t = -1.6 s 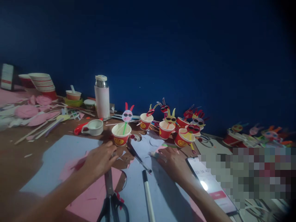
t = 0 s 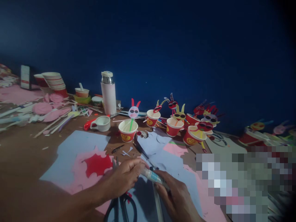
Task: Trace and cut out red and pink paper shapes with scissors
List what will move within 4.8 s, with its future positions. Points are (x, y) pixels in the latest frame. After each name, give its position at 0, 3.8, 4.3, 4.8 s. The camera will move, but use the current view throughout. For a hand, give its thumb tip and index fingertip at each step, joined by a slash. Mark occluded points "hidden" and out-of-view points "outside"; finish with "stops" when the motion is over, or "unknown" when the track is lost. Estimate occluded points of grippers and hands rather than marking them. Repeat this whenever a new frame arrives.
small glue tube with blue label: (154, 177) (114, 121) stops
white marker with black cap: (158, 204) hidden (163, 170) (158, 174)
left hand: (144, 163)/(147, 171) (118, 155)/(119, 153) (141, 153)/(141, 153) (126, 141)/(125, 141)

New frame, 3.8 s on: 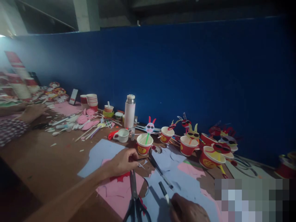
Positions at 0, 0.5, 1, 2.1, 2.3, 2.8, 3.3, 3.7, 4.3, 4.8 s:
white marker with black cap: hidden (180, 180) (174, 185) (155, 209) stops
black ballpoint pen: (160, 173) (160, 173) (160, 173) (168, 169) (167, 174) (163, 174) (161, 179) (162, 180) (161, 182) (164, 175)
left hand: (138, 162)/(138, 161) (158, 163)/(158, 164) (146, 150)/(145, 151) (146, 149)/(145, 156) (148, 152)/(146, 158) (150, 153)/(149, 159) (154, 160)/(153, 166) (154, 160)/(154, 166) (128, 135)/(134, 144) (140, 151)/(140, 156)

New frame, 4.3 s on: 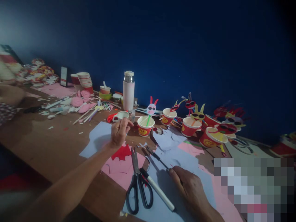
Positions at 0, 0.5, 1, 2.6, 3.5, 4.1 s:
white marker with black cap: (157, 189) (157, 189) (157, 189) (160, 174) (159, 172) (157, 173)
black ballpoint pen: (160, 161) (164, 154) (161, 153) stops
red paper cutout: (122, 152) (122, 152) (122, 152) (122, 152) (121, 149) (119, 142)
left hand: (126, 117)/(133, 126) (140, 133)/(139, 138) (141, 145)/(143, 147) unknown
right hand: (171, 171)/(174, 182) (175, 165)/(173, 162) (160, 189)/(160, 184) (163, 180)/(161, 178) (163, 178)/(161, 179) (163, 177)/(162, 179)

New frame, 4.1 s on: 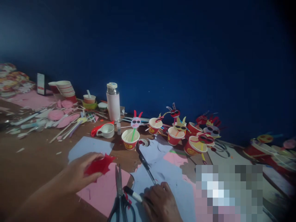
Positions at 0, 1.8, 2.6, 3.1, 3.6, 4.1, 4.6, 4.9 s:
white marker with black cap: (139, 198) (152, 206) stops
red paper cutout: (100, 165) (141, 199) (144, 189) (156, 183) (153, 186) (154, 174) (158, 185) (161, 197)
left hand: (100, 170)/(103, 157) (148, 174)/(148, 167) (135, 198)/(140, 175) (151, 174)/(148, 162) (149, 173)/(143, 180) (152, 175)/(151, 188) (153, 185)/(156, 194) (155, 196)/(158, 206)
right hand: (147, 198)/(145, 200) (154, 189)/(150, 182) (159, 187)/(152, 186) (165, 177)/(164, 187) (164, 178)/(163, 190) (164, 182)/(157, 188) (163, 185)/(161, 189) (165, 183)/(164, 193)

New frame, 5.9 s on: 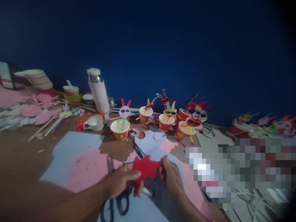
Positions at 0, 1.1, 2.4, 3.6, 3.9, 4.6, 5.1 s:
white marker with black cap: (145, 191) (145, 191) (132, 186) (119, 169) stops
black ballpoint pen: (138, 152) (138, 152) (138, 152) (141, 158) (141, 161) (154, 152) (153, 156)
red paper cutout: (146, 168) (144, 170) (107, 137) (125, 172) (124, 175) (125, 178) (125, 178)
left hand: (144, 173)/(145, 182) (140, 164)/(141, 156) (92, 137)/(96, 138) (115, 168)/(112, 174) (114, 175)/(113, 173) (114, 140)/(110, 122) (123, 131)/(120, 119)

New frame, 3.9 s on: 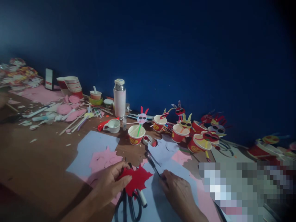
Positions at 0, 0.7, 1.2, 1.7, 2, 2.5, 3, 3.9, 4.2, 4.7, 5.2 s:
black ballpoint pen: (155, 168) (169, 162) (170, 165) (169, 164) (169, 164) (169, 162) (171, 162) (174, 163) stops
paper cup with pink bunny: (136, 134) (136, 134) (138, 133) (139, 120) (144, 122) (142, 118) (146, 117) (153, 114) stops
left hand: (133, 176)/(131, 174) (133, 143)/(130, 126) (139, 136)/(137, 124) (140, 122)/(136, 110) (145, 123)/(141, 113) (142, 121)/(139, 111) (143, 120)/(137, 105) (165, 121)/(163, 118) (159, 122)/(158, 119) (158, 127)/(160, 117) (157, 127)/(161, 116)
right hand: (165, 179)/(163, 181) (177, 173)/(175, 176) (176, 178)/(173, 180) (175, 178)/(173, 180) stops

